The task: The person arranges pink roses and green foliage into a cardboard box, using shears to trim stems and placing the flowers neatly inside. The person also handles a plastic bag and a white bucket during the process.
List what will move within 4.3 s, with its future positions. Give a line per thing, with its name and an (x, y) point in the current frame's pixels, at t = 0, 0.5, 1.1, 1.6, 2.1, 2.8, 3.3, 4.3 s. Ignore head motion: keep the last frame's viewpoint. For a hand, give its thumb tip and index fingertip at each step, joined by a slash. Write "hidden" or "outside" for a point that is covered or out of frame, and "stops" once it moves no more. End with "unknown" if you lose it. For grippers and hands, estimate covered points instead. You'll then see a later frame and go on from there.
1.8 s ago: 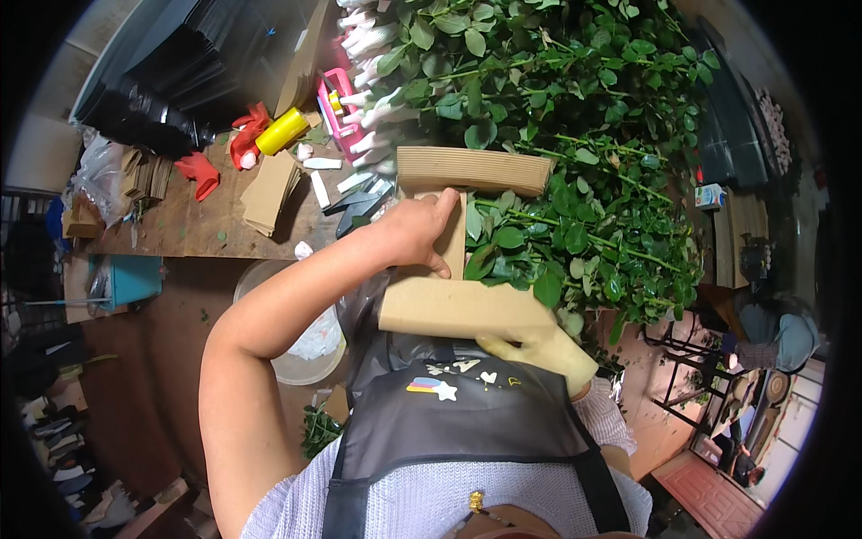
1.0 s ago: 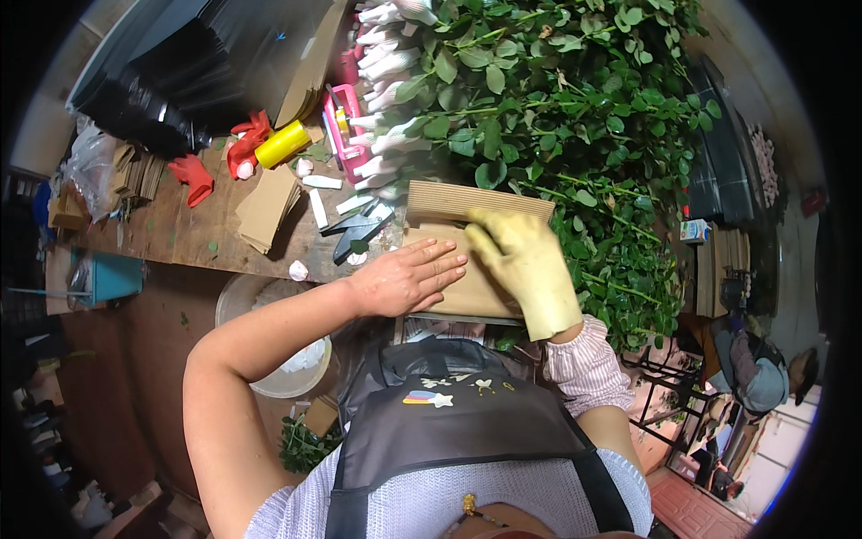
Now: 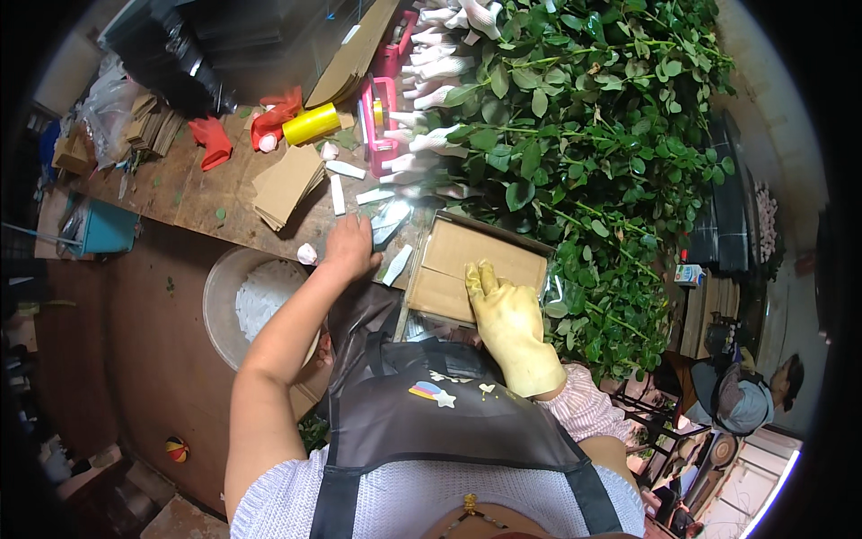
black stapler: (381, 233) (395, 263) (382, 254) (386, 299) (394, 266) (405, 222) (389, 235) (567, 313)
left hand: (376, 256)/(362, 220) (369, 296)/(380, 258) (364, 287)/(359, 261) (379, 289)/(378, 280) (385, 287)/(382, 280) (404, 201)/(405, 197) (355, 236)/(369, 217) (473, 321)/(500, 261)
right hand: (490, 305)/(474, 265) (493, 306)/(474, 270) (494, 306)/(478, 268) (502, 310)/(486, 266) (497, 316)/(484, 266) (497, 308)/(483, 266) (484, 308)/(483, 281) (538, 343)/(556, 309)

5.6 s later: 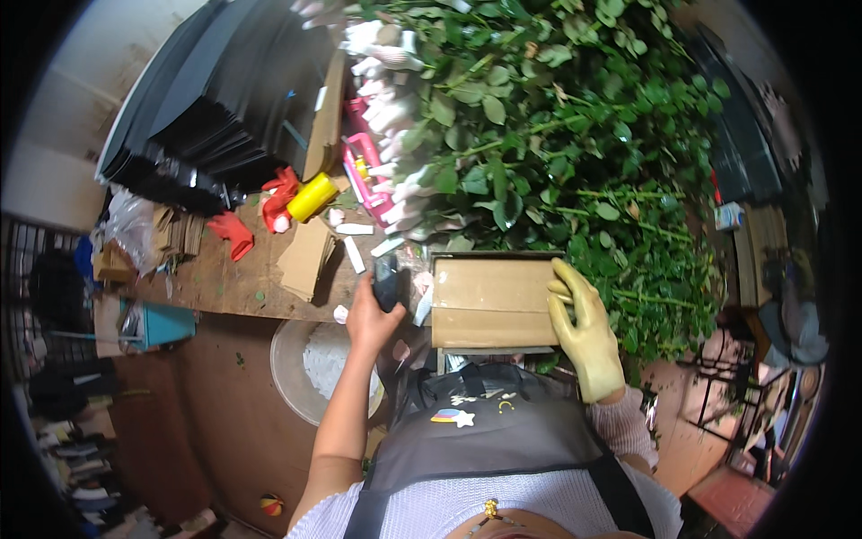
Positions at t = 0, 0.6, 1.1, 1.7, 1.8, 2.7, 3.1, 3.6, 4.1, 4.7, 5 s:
black stapler: (387, 280) (397, 298) stops
left hand: (399, 307)/(368, 276) (385, 222)/(367, 214) (364, 200)/(368, 212) (473, 293)/(453, 303) (470, 298)/(447, 310) (375, 210)/(371, 218) (383, 275)/(395, 286) (378, 230)/(379, 238) (532, 258)/(536, 249) (531, 239)/(559, 220) (386, 264)/(383, 240)
right hand: (555, 301)/(562, 264) (508, 357)/(497, 330) (506, 357)/(498, 330) (527, 346)/(521, 317) (524, 349)/(518, 322) (393, 312)/(381, 293) (397, 267)/(380, 277) (395, 318)/(399, 317) (552, 384)/(523, 379) (523, 337)/(511, 347) (541, 365)/(538, 360)

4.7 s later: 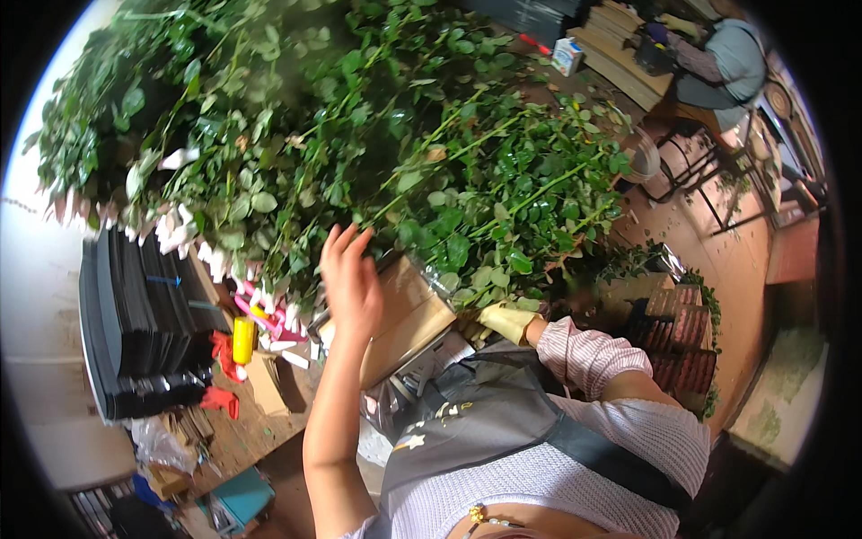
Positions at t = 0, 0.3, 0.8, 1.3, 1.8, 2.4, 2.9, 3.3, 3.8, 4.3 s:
rose bouquet wrapped in cardboard: (393, 319) (393, 319) (393, 319) (459, 267) (687, 271) (690, 300) (420, 223) (319, 368) (422, 500) (478, 489)
left hand: (364, 262)/(369, 231) (298, 358)/(284, 344) (322, 381)/(314, 374) (385, 370)/(367, 294) (567, 398)/(644, 286) (509, 448)/(623, 359) (431, 420)/(291, 313) (318, 453)/(288, 427) (423, 528)/(425, 520) (480, 516)/(505, 507)
right hand: (467, 320)/(468, 335) (459, 347)/(464, 340) (363, 407)/(365, 379) (566, 304)/(516, 324) (665, 310)/(639, 298) (672, 283)/(655, 273) (497, 235)/(481, 202) (245, 533)/(154, 424) (277, 390)/(254, 359) (287, 438)/(265, 423)

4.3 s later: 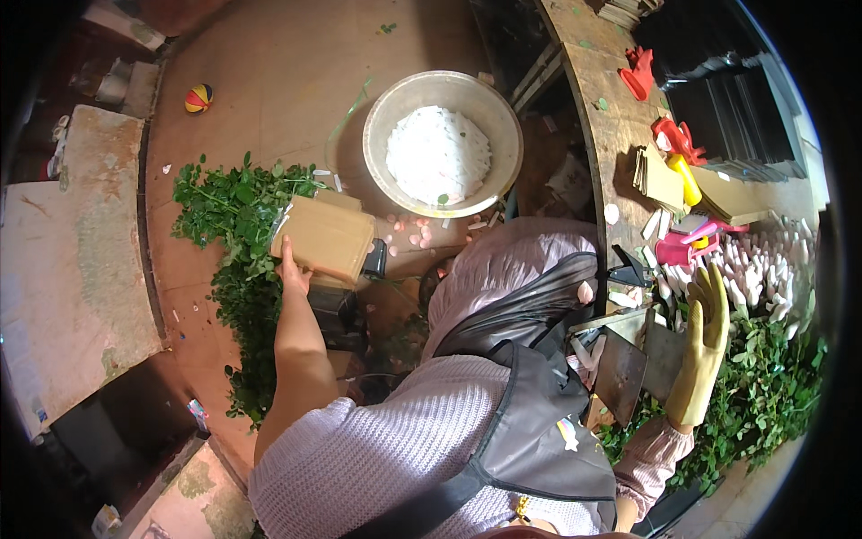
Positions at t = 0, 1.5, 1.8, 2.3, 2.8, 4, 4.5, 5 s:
large corrugated cardboard sheet: hidden (542, 456) (542, 456) (532, 448) (502, 460) (486, 466) (606, 525) (704, 490)
left hand: (292, 237)/(281, 257) (466, 265)/(446, 260) (501, 254)/(484, 248) (537, 271)/(523, 265) (553, 459)/(547, 458) (530, 444)/(534, 439) (592, 495)/(617, 509) (628, 466)/(605, 465)
right hand: (705, 301)/(714, 267) (606, 417)/(623, 407) (594, 443)/(592, 436) (536, 437)/(514, 436) (462, 484)/(460, 479) (391, 505)/(393, 505) outside/(629, 529) unknown

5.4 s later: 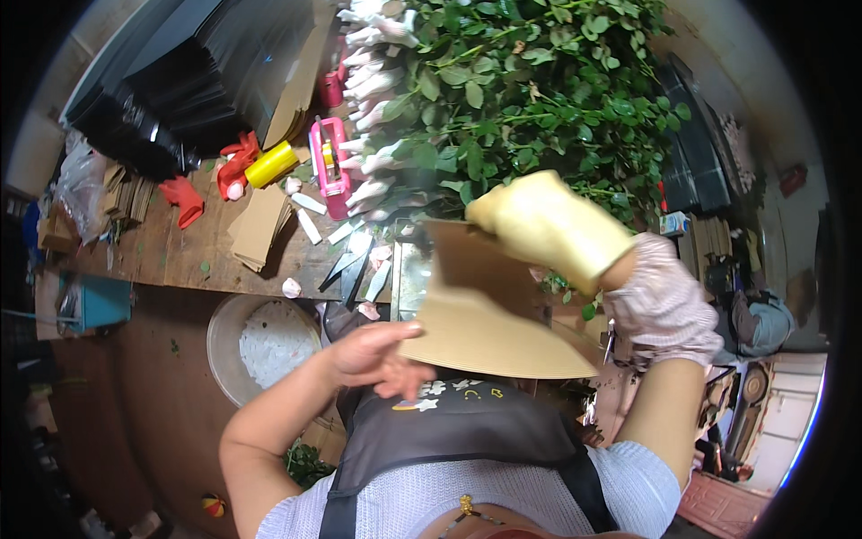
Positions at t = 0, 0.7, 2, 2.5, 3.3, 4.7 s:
large corrugated cardboard sheet: (485, 310) (447, 280) (465, 262) (467, 274) (468, 282) (468, 282)
small cardboard divider: hidden (264, 216) (253, 227) (435, 273) (440, 275) (450, 281)
left hand: (408, 312)/(435, 361) (442, 310)/(451, 257) (450, 301)/(456, 258) (443, 302)/(445, 273) (413, 312)/(430, 292) (409, 311)/(424, 289)
right hand: (500, 229)/(494, 223) (467, 246)/(471, 228) (285, 246)/(276, 236) (442, 274)/(443, 281) (520, 276)/(516, 287) (598, 199)/(593, 173)

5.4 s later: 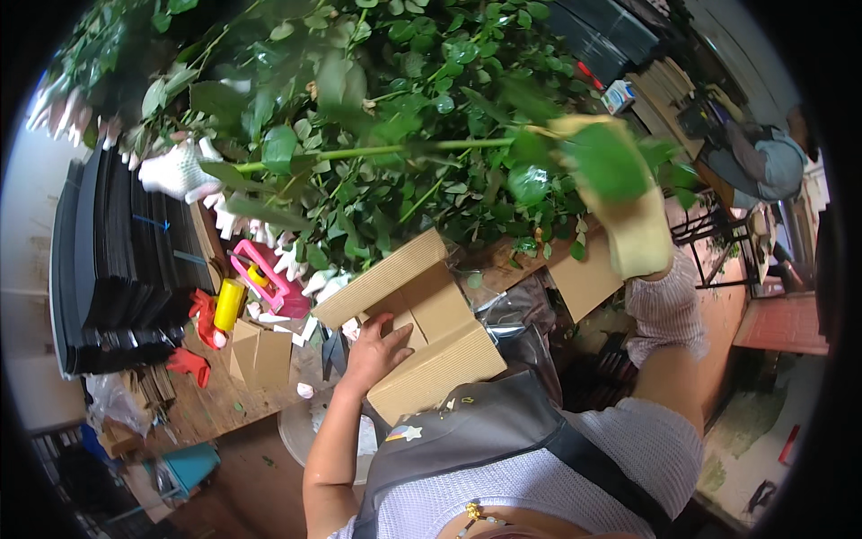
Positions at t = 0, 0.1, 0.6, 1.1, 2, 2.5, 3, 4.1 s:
rose stem with white net sleeve: (391, 151) (448, 201) (491, 301) (481, 306) (481, 306) hidden hidden hidden
rose stem with white net sleeve: hidden hidden hidden (463, 202) (457, 264) (478, 297) stops
right hand: (578, 154)/(580, 123) (555, 187)/(541, 173) (547, 263)/(541, 250) (491, 204)/(496, 197) (508, 247)/(473, 244) (498, 265)/(482, 246) (504, 284)/(484, 267) (415, 135)/(410, 120)

